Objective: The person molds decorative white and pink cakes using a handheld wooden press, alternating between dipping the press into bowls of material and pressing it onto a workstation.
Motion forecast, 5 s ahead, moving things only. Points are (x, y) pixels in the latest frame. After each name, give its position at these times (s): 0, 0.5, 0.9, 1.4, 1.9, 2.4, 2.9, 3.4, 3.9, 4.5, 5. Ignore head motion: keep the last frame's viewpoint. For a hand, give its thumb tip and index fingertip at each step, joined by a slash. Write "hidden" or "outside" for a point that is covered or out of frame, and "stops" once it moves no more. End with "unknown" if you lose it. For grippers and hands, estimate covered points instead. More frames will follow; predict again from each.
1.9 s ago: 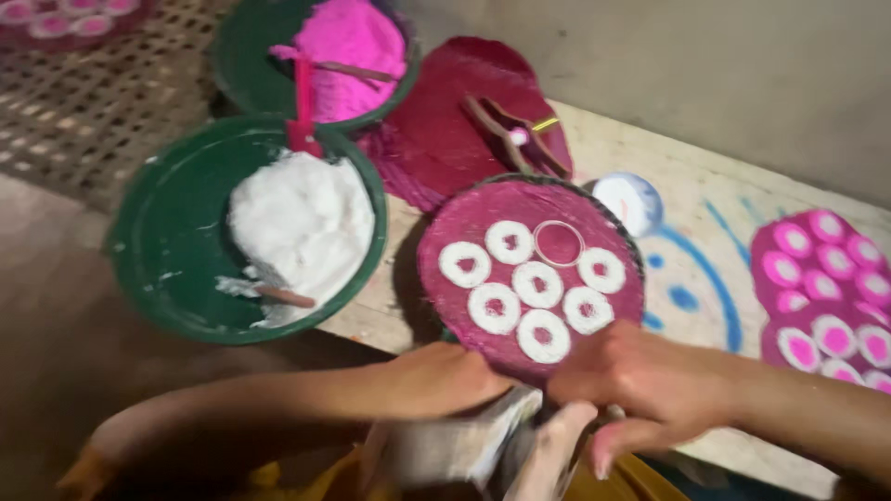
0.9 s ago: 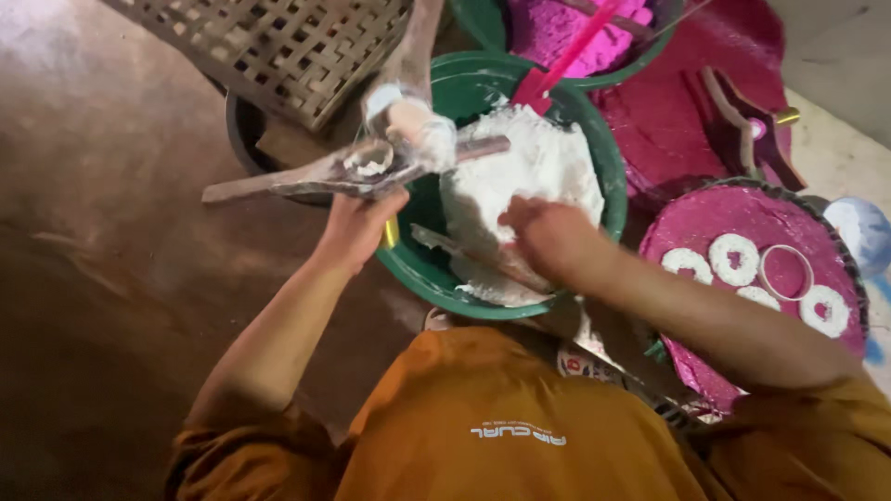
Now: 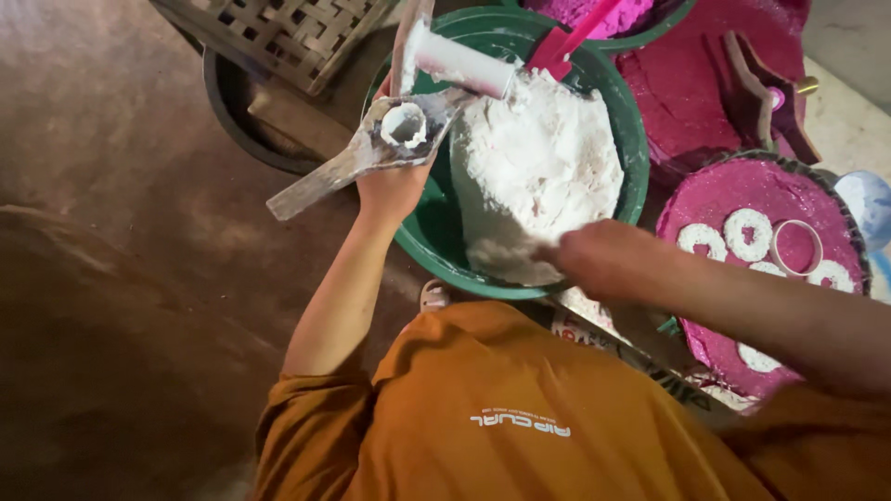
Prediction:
wooden press base with brass tube: (398, 134) (398, 129) (458, 185) (449, 166) (446, 150) (463, 153) (446, 108) (375, 70) (571, 242) (744, 368) (826, 357)
wooden press plunger with white piston: (420, 50) (425, 47) (510, 89) (527, 85) (506, 68) (528, 87) (482, 11) outside (790, 229) outside outside
small wooden spatula: (536, 252) (478, 234) (580, 197) (540, 193) (551, 176) (532, 174) (488, 187) (476, 213) (449, 230) stops
left hand: (442, 132)/(407, 83) (438, 136)/(407, 86) (481, 173)/(460, 97) (489, 194)/(485, 141) (497, 173)/(485, 115) (500, 167)/(489, 111) (485, 124)/(454, 44) (423, 107)/(409, 76) (578, 295)/(612, 250) (765, 376)/(772, 380) (790, 375)/(824, 358)
right hand: (577, 271)/(542, 258) (523, 263)/(513, 248) (664, 223)/(632, 198) (667, 261)/(627, 217) (685, 218)/(661, 194) (638, 226)/(604, 179) (563, 225)/(556, 195) (543, 258)/(525, 228) (852, 239)/(834, 144) (890, 467)/outside outside

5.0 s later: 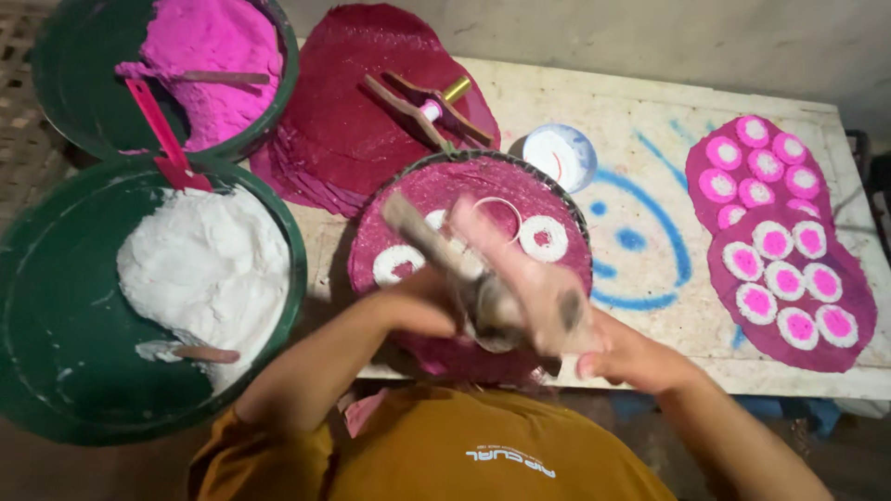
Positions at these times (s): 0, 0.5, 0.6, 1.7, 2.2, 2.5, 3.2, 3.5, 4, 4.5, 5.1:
wooden press base with brass tube: (480, 299) (619, 258) (619, 242) (491, 231) (465, 224) (479, 228) (495, 237) (578, 243) (611, 271) (596, 265) (575, 249)
wooden press plunger with white piston: (543, 292) (699, 283) (695, 275) (543, 198) (493, 199) (508, 204) (530, 224) (634, 253) (664, 290) (649, 285) (630, 264)
thin ring mold: (496, 221) (496, 221) (496, 221) (496, 221) (496, 221) (496, 221) (496, 221) (461, 239) (462, 239) (433, 308) (402, 272)
round tray with pink mesh mats: (471, 257) (475, 257) (478, 254) (470, 224) (470, 224) (470, 224) (470, 224) (470, 224) (470, 224) (470, 224) (484, 245)
left hand: (470, 329)/(497, 296) (390, 177)/(398, 172) (375, 201)/(379, 190) (410, 155)/(431, 128) (378, 132)/(394, 133) (402, 140)/(419, 142) (421, 148)/(451, 149) (456, 265)/(458, 194) (452, 277)/(464, 200) (433, 344)/(436, 264) (378, 249)/(369, 219)
right hand: (568, 360)/(556, 294) (635, 358)/(615, 288) (630, 345)/(609, 283) (586, 235)/(564, 271) (531, 224)/(526, 274) (539, 226)/(540, 268) (564, 245)/(562, 292) (654, 295)/(588, 280) (674, 337)/(601, 307) (664, 327)/(589, 303) (645, 307)/(577, 285)

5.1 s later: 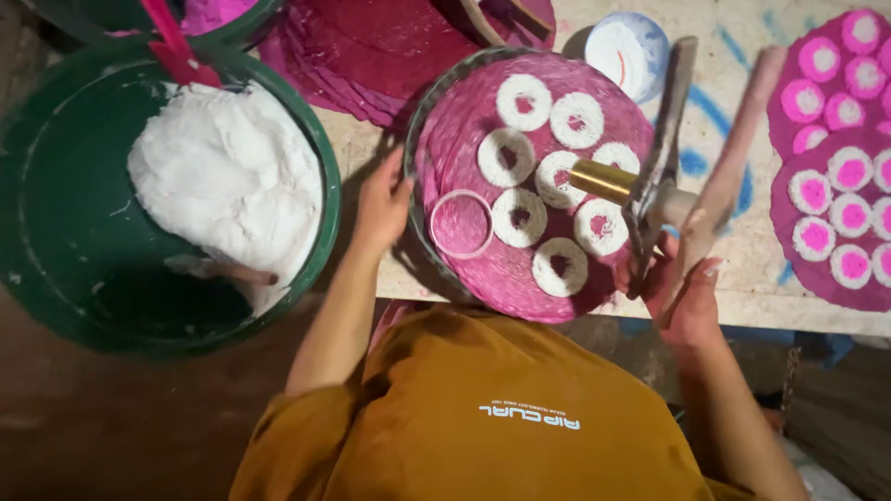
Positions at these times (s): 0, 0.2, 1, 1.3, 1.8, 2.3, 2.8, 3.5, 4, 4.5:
wooden press base with brass tube: (643, 195) (590, 167) (513, 191) (454, 215) (441, 210) (406, 196) (570, 181) (659, 203) (660, 213) (653, 215)
wooden press plunger with white piston: (707, 216) (652, 175) (570, 184) (490, 177) (470, 175) (441, 177) (620, 171) (701, 210) (702, 226) (693, 227)
thin ring mold: (461, 224) (461, 224) (461, 224) (461, 224) (461, 224) (461, 224) (440, 203) (477, 269) (471, 269) (469, 264)
left hand: (411, 183)/(401, 148) (413, 138)/(403, 98) (434, 208)/(428, 126) (296, 108)/(350, 124) (306, 121)/(341, 136) (267, 109)/(311, 129) (460, 236)/(418, 157) (492, 304)/(466, 225) (486, 303)/(443, 237) (470, 300)/(433, 239)
right hand: (724, 267)/(636, 235) (681, 230)/(598, 215) (604, 219)/(551, 243) (537, 193)/(542, 248) (505, 192)/(533, 225) (480, 196)/(494, 212) (658, 210)/(612, 247) (724, 252)/(651, 245) (729, 265)/(650, 257) (720, 270)/(643, 260)

